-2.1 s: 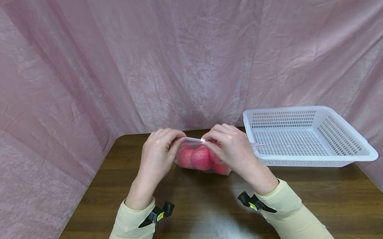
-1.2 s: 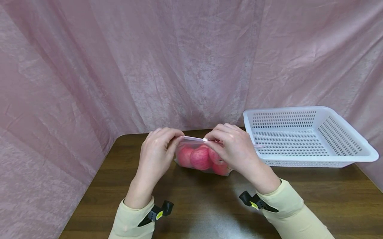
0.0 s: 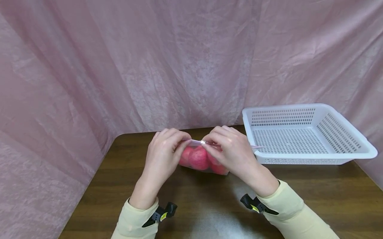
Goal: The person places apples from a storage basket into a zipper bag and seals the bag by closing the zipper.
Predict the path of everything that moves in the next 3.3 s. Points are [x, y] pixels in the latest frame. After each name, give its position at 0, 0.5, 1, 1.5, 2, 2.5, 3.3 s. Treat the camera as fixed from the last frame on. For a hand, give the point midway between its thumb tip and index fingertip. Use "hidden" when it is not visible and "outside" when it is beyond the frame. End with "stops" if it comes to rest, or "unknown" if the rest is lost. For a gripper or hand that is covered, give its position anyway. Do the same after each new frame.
right hand: [201, 143] [203, 143] [205, 143] [206, 143] [208, 144] [211, 144] [214, 145]

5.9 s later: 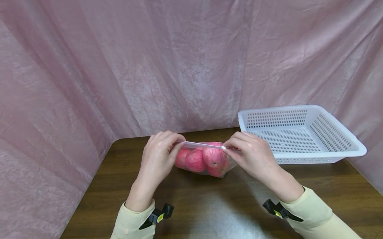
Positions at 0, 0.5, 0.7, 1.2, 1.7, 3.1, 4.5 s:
right hand: [222, 148] [224, 149] [224, 149] [227, 149] [230, 150] [238, 151] [246, 152]

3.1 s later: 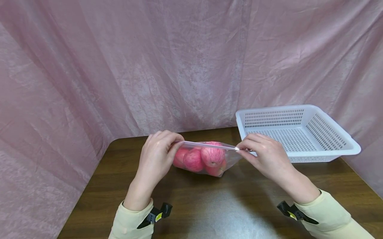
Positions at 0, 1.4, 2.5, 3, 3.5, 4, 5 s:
clear zipper bag of red apples: [202, 159] [202, 159] [202, 160] [201, 163] [202, 169] [201, 173] [200, 173]
left hand: [182, 142] [182, 143] [180, 148] [176, 163] [177, 181] [181, 184] [180, 195]
right hand: [236, 150] [244, 151] [247, 154] [243, 162] [243, 176] [238, 179] [241, 190]

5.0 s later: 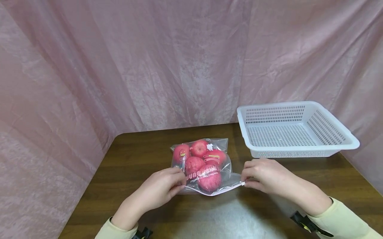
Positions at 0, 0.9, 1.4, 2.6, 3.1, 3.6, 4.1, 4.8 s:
clear zipper bag of red apples: [202, 167] [201, 170] [202, 173] [187, 159] [189, 159] [189, 159] [187, 160] [182, 158]
left hand: [182, 188] [201, 169] [203, 173] [186, 155] [189, 152] [195, 155] [199, 153] [193, 150]
right hand: [241, 183] [208, 166] [210, 171] [195, 159] [200, 167] [204, 179] [205, 184] [204, 184]

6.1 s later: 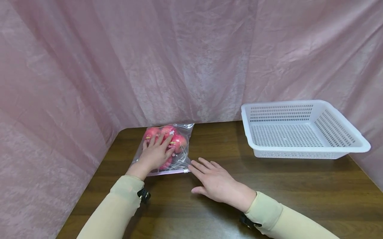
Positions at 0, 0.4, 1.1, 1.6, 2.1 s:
clear zipper bag of red apples: [165, 149] [161, 149] [154, 147] [146, 142] [145, 146]
left hand: [172, 142] [171, 143] [164, 142] [153, 140] [157, 139]
right hand: [189, 178] [185, 180] [187, 179] [193, 176] [199, 174]

